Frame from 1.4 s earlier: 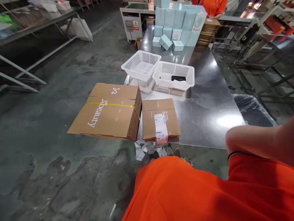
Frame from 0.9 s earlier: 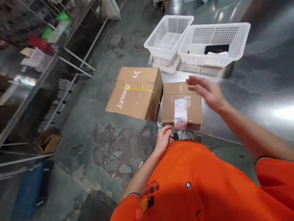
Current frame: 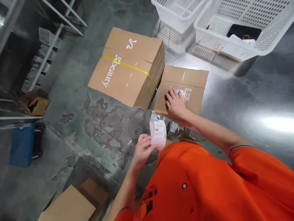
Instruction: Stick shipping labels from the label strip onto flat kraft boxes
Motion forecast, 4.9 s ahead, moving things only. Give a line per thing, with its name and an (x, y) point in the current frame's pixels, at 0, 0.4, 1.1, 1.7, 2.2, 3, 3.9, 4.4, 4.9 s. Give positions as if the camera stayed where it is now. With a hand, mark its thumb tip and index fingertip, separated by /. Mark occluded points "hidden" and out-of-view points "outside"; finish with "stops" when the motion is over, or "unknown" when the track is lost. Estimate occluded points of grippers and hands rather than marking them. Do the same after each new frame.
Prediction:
pink shipping label strip: (158, 133) (163, 110) (186, 125) (178, 132) (176, 119) (161, 111) (190, 123) (184, 124) (198, 134)
flat kraft box: (182, 91) (180, 93) (255, 105) (255, 105) (255, 105) (255, 105) hidden hidden hidden
white shipping label: (180, 95) (177, 99) (251, 110) (251, 110) (251, 110) (251, 110) hidden hidden hidden
white shipping label: hidden hidden hidden hidden (179, 107) (176, 99) (260, 116) stops
left hand: (157, 145)/(157, 147) (159, 114)/(158, 116) (180, 131)/(180, 130) (173, 132)/(163, 120) (174, 122)/(171, 125) (158, 116)/(160, 114) (187, 129)/(183, 132) (185, 128)/(183, 126) (191, 134)/(191, 131)
right hand: (168, 102)/(167, 95) (194, 103)/(198, 98) (234, 105)/(236, 90) (178, 122)/(181, 127) (182, 100)/(183, 102) (176, 113)/(176, 105) unknown

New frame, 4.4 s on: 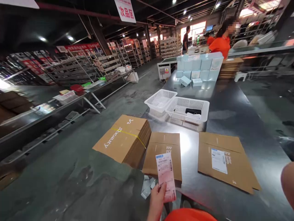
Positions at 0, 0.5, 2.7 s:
pink shipping label strip: (166, 177) (175, 184) (177, 179)
flat kraft box: (163, 153) (163, 153) (220, 152)
white shipping label: hidden (176, 172) (221, 156)
left hand: (167, 182)/(169, 183) (173, 188)/(177, 188) (175, 182)/(175, 187)

